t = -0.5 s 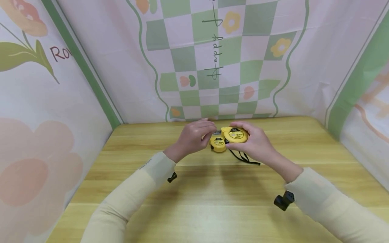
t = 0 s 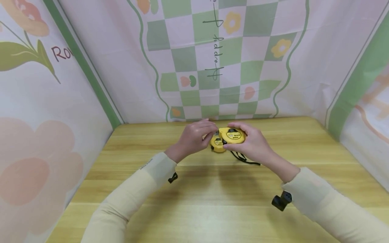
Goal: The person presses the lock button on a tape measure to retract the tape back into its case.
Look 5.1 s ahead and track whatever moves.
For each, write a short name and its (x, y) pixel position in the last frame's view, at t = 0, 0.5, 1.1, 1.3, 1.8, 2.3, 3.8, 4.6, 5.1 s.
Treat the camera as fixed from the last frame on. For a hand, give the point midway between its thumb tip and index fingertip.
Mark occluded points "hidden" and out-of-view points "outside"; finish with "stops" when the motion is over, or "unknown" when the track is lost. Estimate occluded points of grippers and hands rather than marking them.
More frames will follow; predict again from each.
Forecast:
yellow tape measure with black strap: (233, 136) (232, 136) (231, 138) (230, 138) (229, 139) (227, 142) (222, 156) (220, 162) (219, 163)
left hand: (225, 131) (225, 132) (225, 132) (227, 132) (227, 136) (227, 138) (224, 155) (223, 161) (223, 162)
right hand: (233, 135) (232, 136) (231, 137) (231, 137) (229, 139) (228, 141) (224, 155) (223, 162) (223, 163)

